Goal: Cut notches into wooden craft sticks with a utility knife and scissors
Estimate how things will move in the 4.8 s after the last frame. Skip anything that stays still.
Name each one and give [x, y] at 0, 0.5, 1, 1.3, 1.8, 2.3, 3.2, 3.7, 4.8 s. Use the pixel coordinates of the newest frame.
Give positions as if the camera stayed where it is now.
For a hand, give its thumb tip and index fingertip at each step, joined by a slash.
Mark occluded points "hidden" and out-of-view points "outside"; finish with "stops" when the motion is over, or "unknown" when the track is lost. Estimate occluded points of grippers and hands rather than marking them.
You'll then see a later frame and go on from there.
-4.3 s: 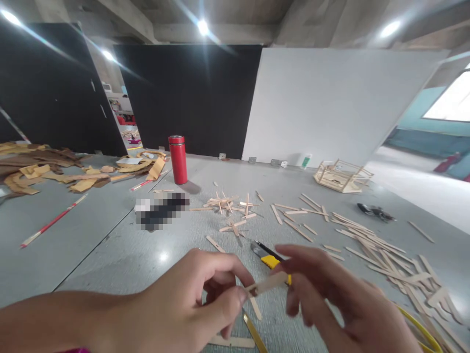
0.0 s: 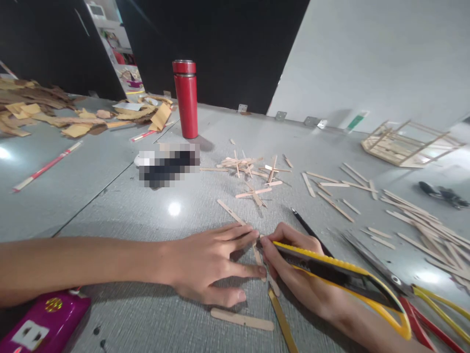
yellow utility knife: [334, 273] [331, 263] [334, 266] [334, 267] [322, 241] [322, 243] [325, 244] [320, 234] [323, 240]
left hand: [243, 299]/[267, 273] [238, 290]/[266, 270] stops
right hand: [260, 240]/[274, 258] [260, 236]/[277, 255] [260, 239]/[274, 257] [260, 239]/[274, 258] [258, 245]/[269, 255] [259, 239]/[272, 262] [260, 239]/[267, 251] [259, 229]/[273, 256] [260, 227]/[268, 249]

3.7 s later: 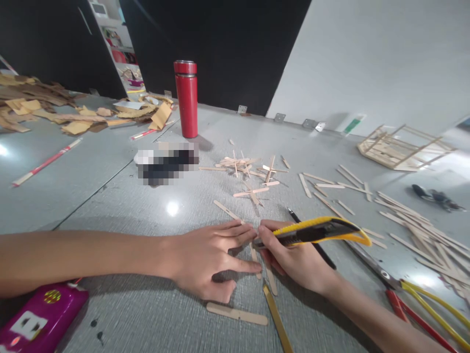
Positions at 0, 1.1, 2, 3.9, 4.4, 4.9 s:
yellow utility knife: [314, 231] [317, 237] [322, 258] hidden [274, 255] [272, 254]
left hand: [229, 285]/[263, 269] [232, 284]/[263, 268] [238, 287]/[264, 269] [232, 282]/[270, 281] stops

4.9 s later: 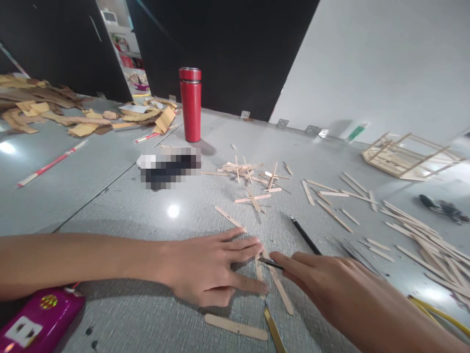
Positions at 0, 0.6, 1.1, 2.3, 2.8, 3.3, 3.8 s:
yellow utility knife: [272, 264] [266, 262] [266, 261] [269, 261] [263, 265] [275, 268] [310, 268]
wooden craft stick: [259, 271] [259, 273] [259, 271] [258, 272] [258, 273] [259, 272] [261, 227]
left hand: [233, 294]/[267, 292] [234, 296]/[266, 291] [234, 295]/[267, 292] [237, 290]/[266, 289] [237, 293]/[266, 288] [238, 301]/[268, 290] [240, 229]/[242, 237]
right hand: [317, 288]/[272, 271] [315, 291]/[287, 291] [320, 292]/[287, 291] [296, 272]/[276, 277] [324, 311]/[271, 276] [307, 296]/[270, 265] [308, 271]/[296, 242]

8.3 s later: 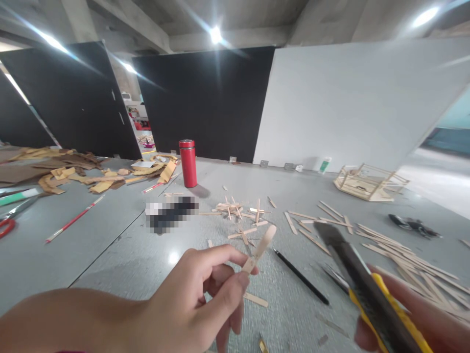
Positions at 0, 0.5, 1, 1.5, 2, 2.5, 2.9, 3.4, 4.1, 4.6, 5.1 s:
yellow utility knife: hidden [296, 317] [289, 310] [289, 306] stops
wooden craft stick: [256, 255] [289, 294] [263, 270] [237, 261] [229, 241] stops
wooden craft stick: hidden hidden hidden hidden hidden [379, 254] [258, 346] [264, 325] [262, 321] stops
wooden craft stick: [291, 223] [291, 223] [291, 223] [291, 223] [291, 223] [291, 223] [291, 223] [291, 223] [285, 229] [279, 239] [270, 256]
left hand: [256, 272]/[254, 288] [246, 288]/[273, 281] [244, 263]/[254, 266] [229, 257]/[232, 260] [223, 250]/[224, 238] [233, 234]/[231, 239] outside/[278, 338] [242, 320]/[231, 344] [241, 318]/[229, 337] [237, 315]/[225, 335] [237, 319]/[227, 340]

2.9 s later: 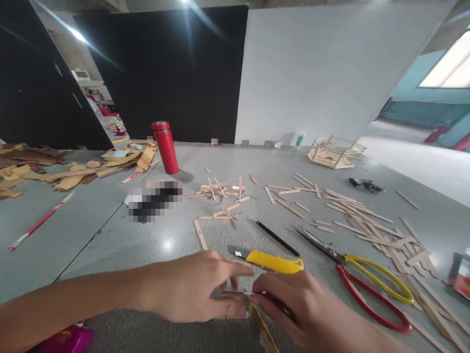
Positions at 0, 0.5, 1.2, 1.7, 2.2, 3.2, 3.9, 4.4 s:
wooden craft stick: [238, 294] [243, 278] [243, 275] [240, 272] [239, 275] [208, 284] stops
wooden craft stick: [269, 195] [269, 195] [266, 200] [258, 208] [249, 223] [232, 248] [214, 201] [232, 227]
wooden craft stick: [224, 315] [224, 315] [224, 315] [224, 315] [224, 315] [224, 315] [230, 303] [243, 245]
left hand: [249, 311]/[259, 286] [228, 279]/[220, 299] [228, 278]/[218, 295] [224, 276]/[214, 294] [224, 279]/[216, 298] [229, 255]/[227, 273] [215, 206]/[220, 217] [228, 238]/[243, 248]
right hand: [253, 294]/[259, 314] [286, 244]/[268, 237] [274, 210]/[276, 204] [274, 210]/[278, 223] [275, 228]/[282, 242] [247, 241]/[243, 250] [246, 295]/[237, 312] [237, 252]/[247, 264]

